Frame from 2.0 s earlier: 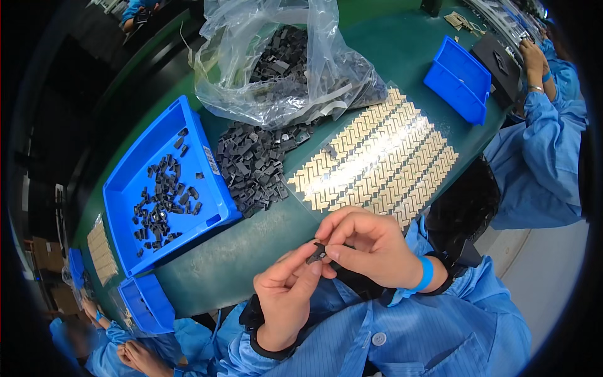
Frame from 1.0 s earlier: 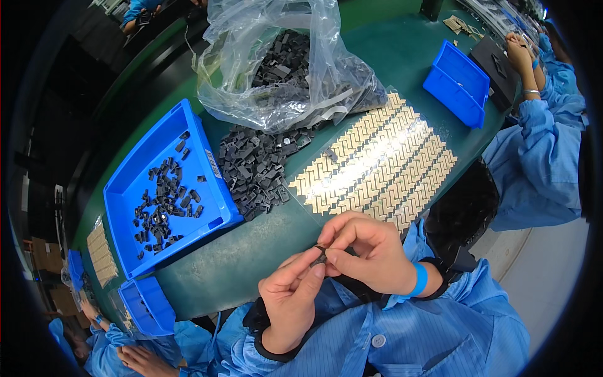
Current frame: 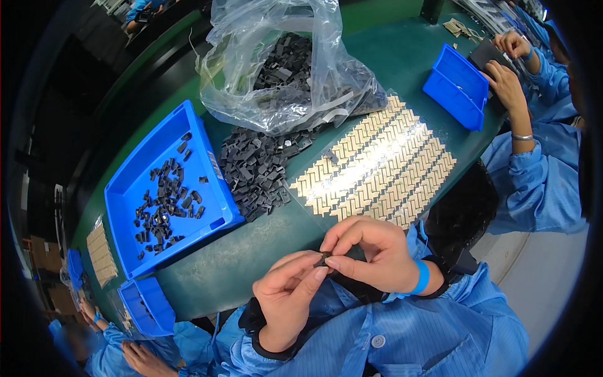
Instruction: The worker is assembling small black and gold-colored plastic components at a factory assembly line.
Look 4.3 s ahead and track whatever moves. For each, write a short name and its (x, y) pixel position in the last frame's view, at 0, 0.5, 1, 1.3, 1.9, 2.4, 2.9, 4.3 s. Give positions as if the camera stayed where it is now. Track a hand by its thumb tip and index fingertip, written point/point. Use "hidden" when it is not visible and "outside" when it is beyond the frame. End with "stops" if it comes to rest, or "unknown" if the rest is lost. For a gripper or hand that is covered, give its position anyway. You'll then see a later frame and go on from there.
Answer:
small black plastic part: (324, 260) (326, 270) (331, 270) (334, 270) (346, 268) (338, 272) hidden hidden
left hand: (320, 270)/(317, 253) (319, 281)/(315, 259) (336, 278)/(330, 248) (332, 279)/(328, 247) (327, 270)/(344, 270) (310, 275)/(324, 268) (249, 244)/(235, 228) (375, 245)/(364, 220)
right hand: (333, 262)/(338, 254) (338, 270)/(329, 237) (337, 276)/(322, 264) (344, 266)/(326, 249) (356, 286)/(341, 260) (344, 290)/(338, 262) (396, 251)/(397, 246) (400, 203)/(401, 201)

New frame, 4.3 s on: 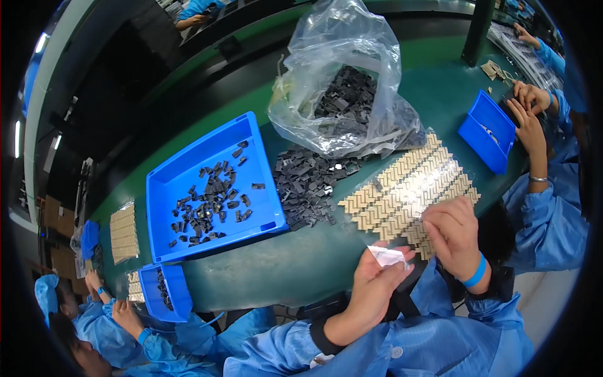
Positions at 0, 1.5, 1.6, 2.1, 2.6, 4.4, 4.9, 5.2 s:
gold-backed black adhesive strip: hidden (379, 290) (379, 290) (371, 271) (378, 270) (387, 266) (388, 273) (388, 276)
left hand: (399, 263)/(392, 240) (372, 295)/(378, 290) (372, 294)/(378, 289) (361, 278)/(373, 280) (369, 279)/(383, 273) (377, 275)/(384, 265) (374, 274)/(387, 268) (373, 279)/(387, 273)
right hand: (426, 228)/(427, 226) (389, 287)/(386, 287) (390, 287)/(386, 287) (495, 220)/(495, 217) (386, 276)/(385, 265) (393, 273)/(388, 264) (395, 275)/(391, 265) (389, 277)/(386, 267)

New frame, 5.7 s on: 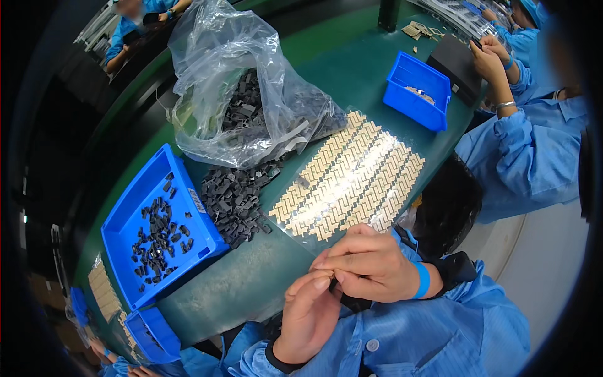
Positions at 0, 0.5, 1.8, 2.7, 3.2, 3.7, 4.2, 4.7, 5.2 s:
gold-backed black adhesive strip: (333, 276) (323, 271) (291, 287) (336, 295) (349, 255) (342, 247) (346, 210) (355, 196) (344, 230)
pile of black plastic parts: (233, 202) (233, 202) (233, 202) (233, 202) (233, 202) (233, 202) (228, 186) (239, 209) (241, 219)
left hand: (322, 282)/(332, 271) (313, 276)/(326, 264) (293, 300)/(294, 290) (334, 310)/(339, 312) outside unknown
right hand: (335, 277)/(324, 266) (332, 275)/(330, 264) (447, 187)/(452, 196) (342, 296)/(342, 293) (354, 255)/(355, 250) (352, 250)/(355, 243) (355, 216)/(357, 213) (363, 203)/(364, 202) (352, 233)/(355, 229)

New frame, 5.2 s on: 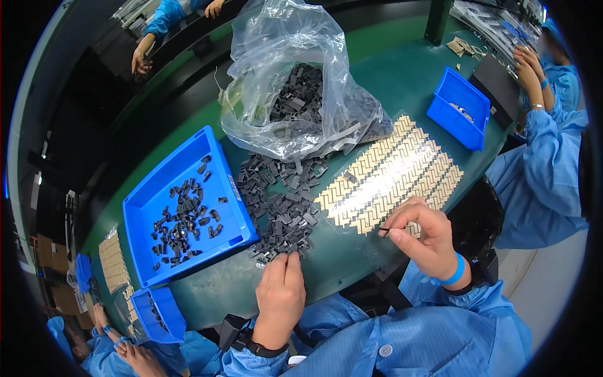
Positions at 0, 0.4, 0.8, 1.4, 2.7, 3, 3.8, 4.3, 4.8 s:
small black plastic part: hidden (289, 259) (340, 269) (348, 272) (343, 266) (342, 266) (342, 267) (344, 273) (349, 283)
gold-backed black adhesive strip: (384, 230) (362, 250) (339, 259) (348, 255) hidden hidden hidden hidden hidden
left hand: (296, 266)/(295, 255) (287, 267)/(280, 250) (323, 277)/(327, 257) (341, 285)/(340, 259) (342, 280)/(335, 260) (341, 280)/(334, 262) (337, 277)/(333, 262) (342, 282)/(338, 264) (348, 289)/(351, 262)
right hand: (392, 235)/(395, 231) (366, 257)/(369, 248) (345, 281)/(351, 257) (361, 281)/(357, 251) (351, 269)/(353, 264) (349, 270)/(352, 264) (348, 272)/(354, 267) (352, 281)/(347, 265) (355, 288)/(360, 285)

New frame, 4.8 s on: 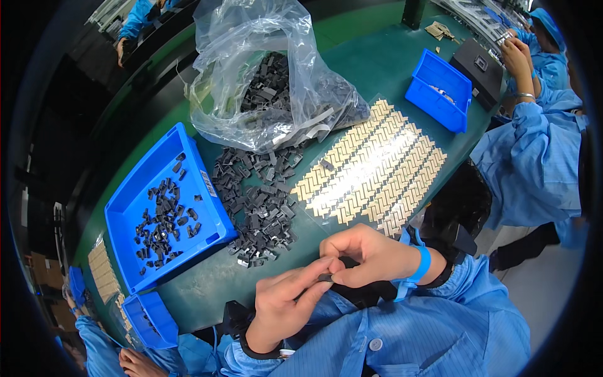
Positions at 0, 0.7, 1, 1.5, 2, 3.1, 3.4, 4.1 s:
left hand: (327, 283)/(326, 256) (313, 278)/(326, 259) (293, 287)/(305, 269) (258, 270)/(244, 256) (372, 251)/(370, 232) (358, 274)/(369, 262) (362, 282)/(369, 274) (362, 278)/(362, 273)
right hand: (333, 282)/(338, 279) (328, 277)/(340, 262) (353, 284)/(364, 261) (396, 249)/(394, 245) (389, 255)/(390, 240) (377, 271)/(375, 265) (373, 276)/(371, 265) (370, 269)/(370, 267)

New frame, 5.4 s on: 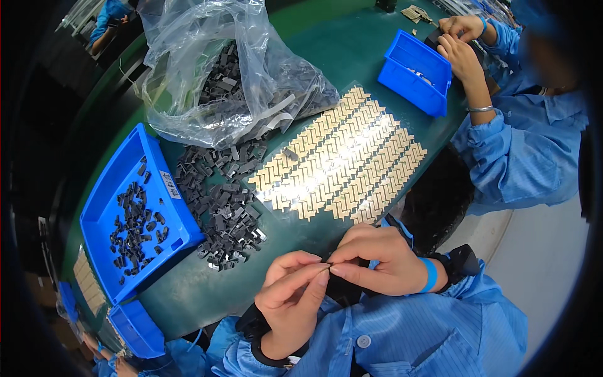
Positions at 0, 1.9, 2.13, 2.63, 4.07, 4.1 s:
gold-backed black adhesive strip: (327, 265) (322, 247) (316, 245) (309, 254) hidden hidden
left hand: (324, 275)/(323, 263) (260, 248)/(250, 240) (253, 250)/(250, 246) (294, 276)/(292, 256) (304, 268)/(301, 248) (303, 268)/(300, 247)
right hand: (340, 273)/(334, 265) (333, 249)/(336, 244) (327, 246)/(329, 244) (313, 270)/(313, 250) (320, 256)/(313, 252) (320, 257)/(313, 252)

